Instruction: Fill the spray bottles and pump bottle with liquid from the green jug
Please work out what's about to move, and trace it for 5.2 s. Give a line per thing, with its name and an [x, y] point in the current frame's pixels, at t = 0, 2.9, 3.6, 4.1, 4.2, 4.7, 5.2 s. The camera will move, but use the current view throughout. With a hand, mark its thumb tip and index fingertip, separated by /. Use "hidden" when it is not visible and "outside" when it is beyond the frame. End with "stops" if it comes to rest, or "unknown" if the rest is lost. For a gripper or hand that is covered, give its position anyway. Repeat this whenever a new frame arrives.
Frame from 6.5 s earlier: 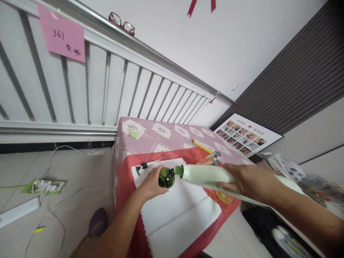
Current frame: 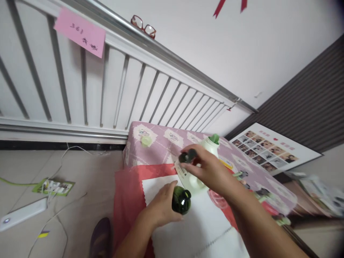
black pump head: [188, 156] [192, 191] [191, 197] [179, 197] [178, 200] [178, 202] [179, 199]
left hand: [183, 223]/[176, 182] [188, 206]/[187, 185] [184, 206]/[184, 185] [180, 204]/[178, 185] [179, 205]/[178, 186] [181, 205]/[179, 184] [183, 206]/[182, 184]
right hand: [182, 164]/[180, 156] [183, 193]/[188, 187] [186, 197]/[188, 191] [189, 206]/[192, 199] [185, 206]/[191, 198] [186, 205]/[190, 196] [186, 201]/[188, 194]

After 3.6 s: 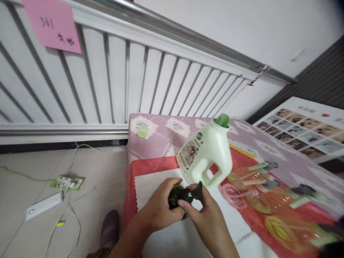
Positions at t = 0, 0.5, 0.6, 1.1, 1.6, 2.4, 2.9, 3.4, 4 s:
black pump head: [192, 194] [187, 195] [188, 200] [187, 201] [185, 197] [187, 193] [187, 194] [188, 196] [189, 193]
left hand: [179, 208]/[180, 181] [175, 204]/[175, 181] [174, 204]/[175, 182] [176, 205]/[175, 180] [178, 207]/[178, 180] [180, 208]/[180, 181] [180, 210]/[179, 181] [178, 208]/[178, 180] [183, 214]/[177, 177]
right hand: [180, 197]/[185, 189] [184, 209]/[186, 200] [178, 208]/[186, 199] [180, 207]/[184, 195] [180, 202]/[183, 193] [180, 199]/[185, 195] [179, 200]/[183, 187] [181, 200]/[181, 191] [182, 194]/[181, 187]

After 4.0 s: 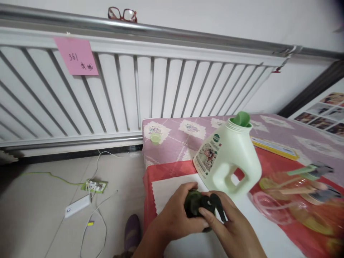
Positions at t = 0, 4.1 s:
dark green pump bottle: [195, 206] outside
black pump head: [212, 204] outside
left hand: [207, 227]/[196, 185] [172, 177]/[169, 172]
right hand: [203, 204]/[202, 195] outside

